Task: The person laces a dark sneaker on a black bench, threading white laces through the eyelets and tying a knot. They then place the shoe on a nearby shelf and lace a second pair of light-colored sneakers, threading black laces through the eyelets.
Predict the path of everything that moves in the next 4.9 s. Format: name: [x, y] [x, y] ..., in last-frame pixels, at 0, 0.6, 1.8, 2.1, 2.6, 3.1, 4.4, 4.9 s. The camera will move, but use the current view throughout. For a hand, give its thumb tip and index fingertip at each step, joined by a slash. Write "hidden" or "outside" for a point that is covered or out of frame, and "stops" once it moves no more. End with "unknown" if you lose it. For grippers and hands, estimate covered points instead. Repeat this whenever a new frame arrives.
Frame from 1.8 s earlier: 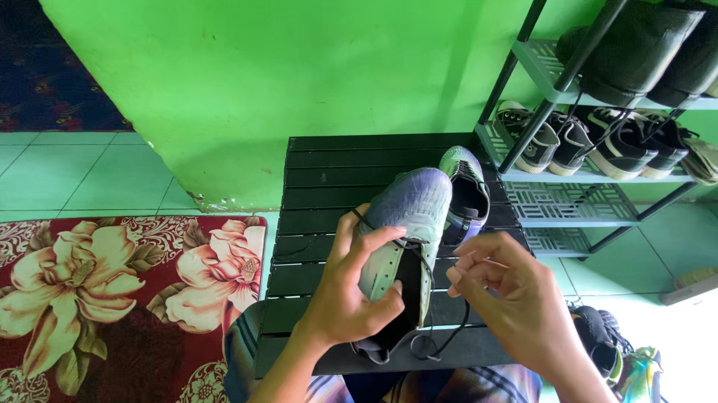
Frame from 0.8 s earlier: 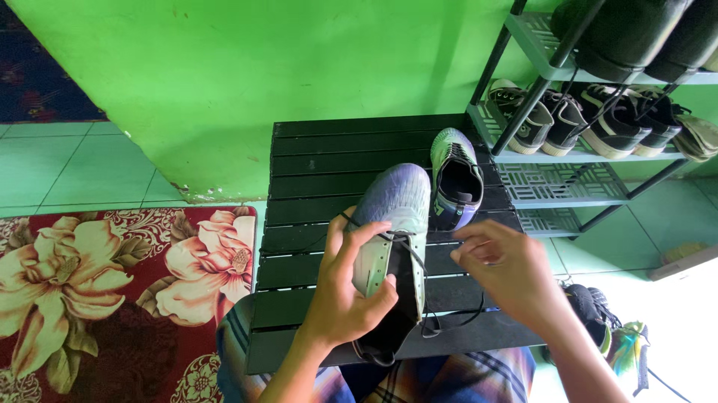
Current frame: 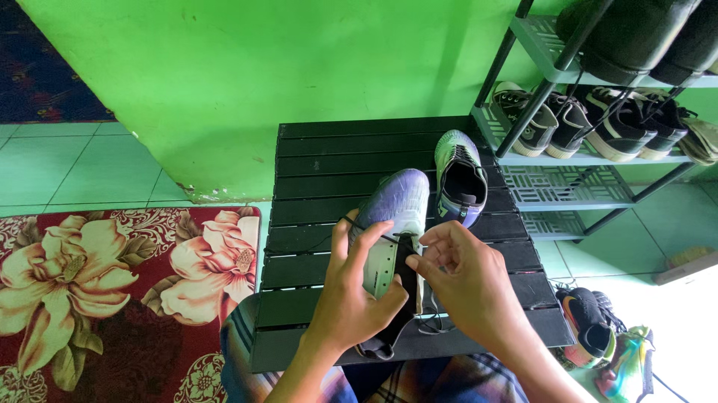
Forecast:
purple and pale green sneaker: [393, 255] [354, 237] [55, 166] [51, 167] [74, 163] [307, 225] [399, 276] [409, 286]
black shoelace: [397, 240] [387, 222] [254, 174] [255, 176] [216, 201] [342, 256] [420, 287] [429, 288]
left hand: [399, 282]/[389, 222] [354, 249]/[343, 193] [28, 168]/[11, 129] [23, 169]/[7, 133] [42, 165]/[12, 121] [292, 250]/[268, 183] [395, 321]/[387, 246] [414, 331]/[406, 258]
right hand: [412, 260]/[427, 247] [432, 250]/[437, 253] [496, 231]/[486, 234] [510, 232]/[497, 234] [528, 291]/[520, 285] [481, 314]/[464, 297] [449, 307]/[451, 289] [459, 305]/[448, 287]

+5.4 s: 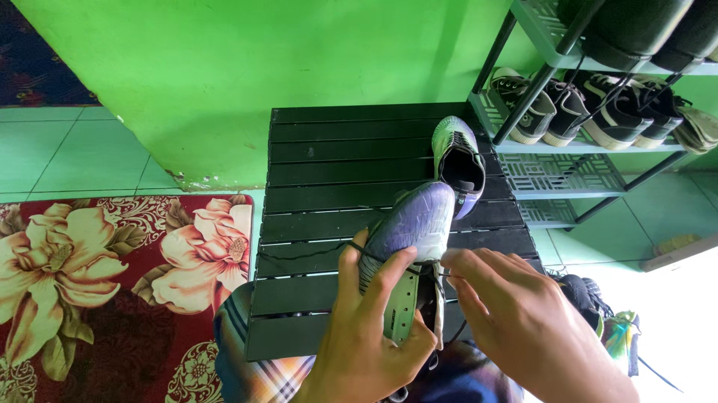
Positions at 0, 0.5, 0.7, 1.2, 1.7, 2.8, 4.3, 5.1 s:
purple and pale green sneaker: [411, 278] [410, 283] [406, 283] [400, 285] [397, 283] [400, 280] [430, 243] [435, 243]
black shoelace: [422, 272] [417, 276] [408, 272] [401, 271] [402, 267] [409, 260] [393, 243] [417, 227]
left hand: [424, 324]/[407, 248] [422, 324]/[399, 248] [420, 321]/[395, 245] [412, 318]/[383, 246] [415, 319]/[390, 247] [420, 310]/[386, 242] [310, 295]/[317, 289] [397, 262]/[397, 246]
right hand: [456, 290]/[447, 261] [449, 281]/[454, 246] [446, 276]/[451, 245] [442, 280]/[443, 265] [425, 309]/[421, 274] [416, 310]/[406, 294] [460, 243]/[472, 250] [461, 256]/[473, 261]

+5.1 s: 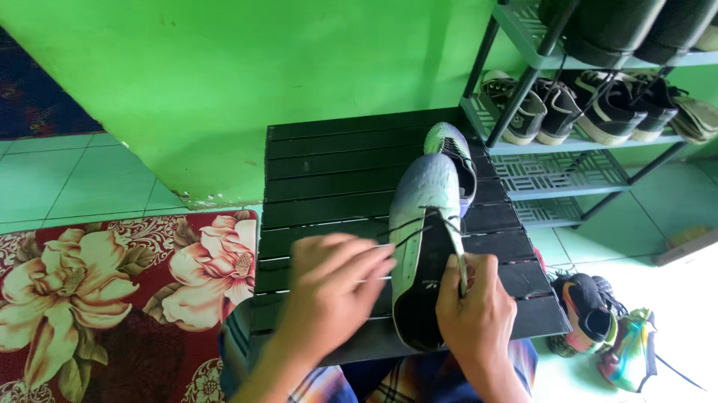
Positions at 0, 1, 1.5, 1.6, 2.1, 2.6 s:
purple and pale green sneaker: [426, 249] [417, 263] stops
black shoelace: [406, 234] [401, 258] [396, 260] [391, 249] [412, 243] [409, 257]
left hand: [386, 270]/[384, 254] [375, 282]/[368, 287] [362, 278]/[356, 281] [373, 258]/[362, 248] [402, 249]/[394, 241] [400, 241]/[386, 220]
right hand: [453, 260]/[466, 264] [451, 273]/[462, 275] [447, 279]/[458, 282] [447, 280]/[462, 283] [444, 287]/[458, 291] [446, 285]/[459, 290]

